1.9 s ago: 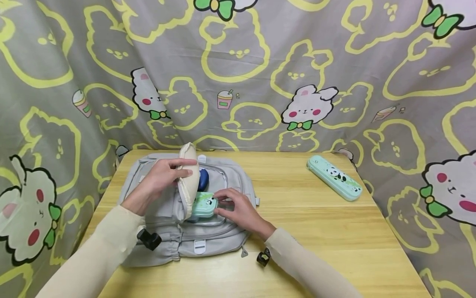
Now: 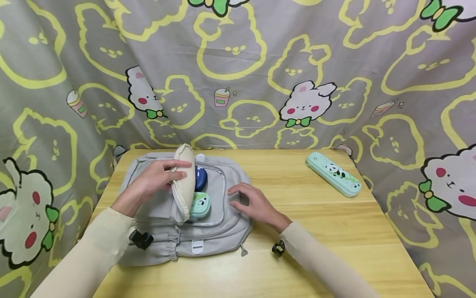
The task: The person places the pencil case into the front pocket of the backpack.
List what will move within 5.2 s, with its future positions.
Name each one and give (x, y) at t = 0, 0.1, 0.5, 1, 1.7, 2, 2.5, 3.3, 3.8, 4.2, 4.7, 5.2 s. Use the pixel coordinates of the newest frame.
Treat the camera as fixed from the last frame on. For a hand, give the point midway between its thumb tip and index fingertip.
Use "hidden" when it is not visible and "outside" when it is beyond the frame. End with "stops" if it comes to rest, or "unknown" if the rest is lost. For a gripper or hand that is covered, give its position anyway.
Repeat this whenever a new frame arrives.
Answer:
right hand: (230, 201) (234, 200) (250, 195) (274, 189) (301, 182) (312, 180) (326, 179) (337, 180) (342, 181) stops

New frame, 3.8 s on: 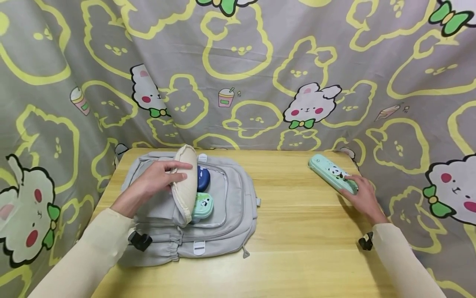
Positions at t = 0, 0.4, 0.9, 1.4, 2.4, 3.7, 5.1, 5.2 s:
mint green panda pencil case: (335, 175) (334, 175) (334, 175) (332, 176) (311, 174) (278, 176) (252, 177) (249, 178)
right hand: (346, 184) (348, 185) (349, 186) (347, 187) (326, 184) (295, 185) (269, 186) (266, 186)

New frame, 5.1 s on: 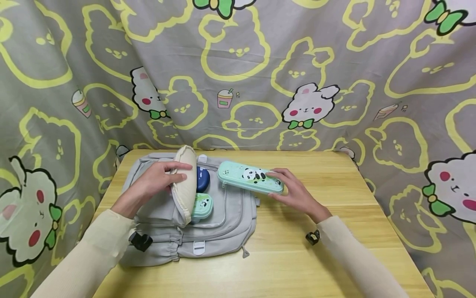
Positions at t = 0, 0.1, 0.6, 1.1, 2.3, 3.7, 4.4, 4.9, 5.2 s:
mint green panda pencil case: (251, 177) (248, 178) (238, 179) (234, 178) (218, 179) (210, 179) stops
right hand: (268, 186) (265, 186) (256, 186) (252, 185) (232, 184) (231, 183) (230, 184) (223, 183) (220, 182)

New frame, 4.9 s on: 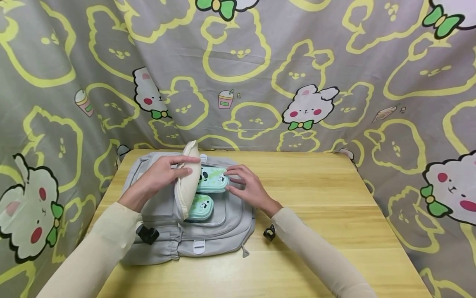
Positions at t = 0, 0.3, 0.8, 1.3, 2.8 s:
left hand: (194, 166) (195, 166) (195, 165) (196, 165) (201, 155)
right hand: (224, 182) (221, 181) (215, 180) (210, 180) (219, 174)

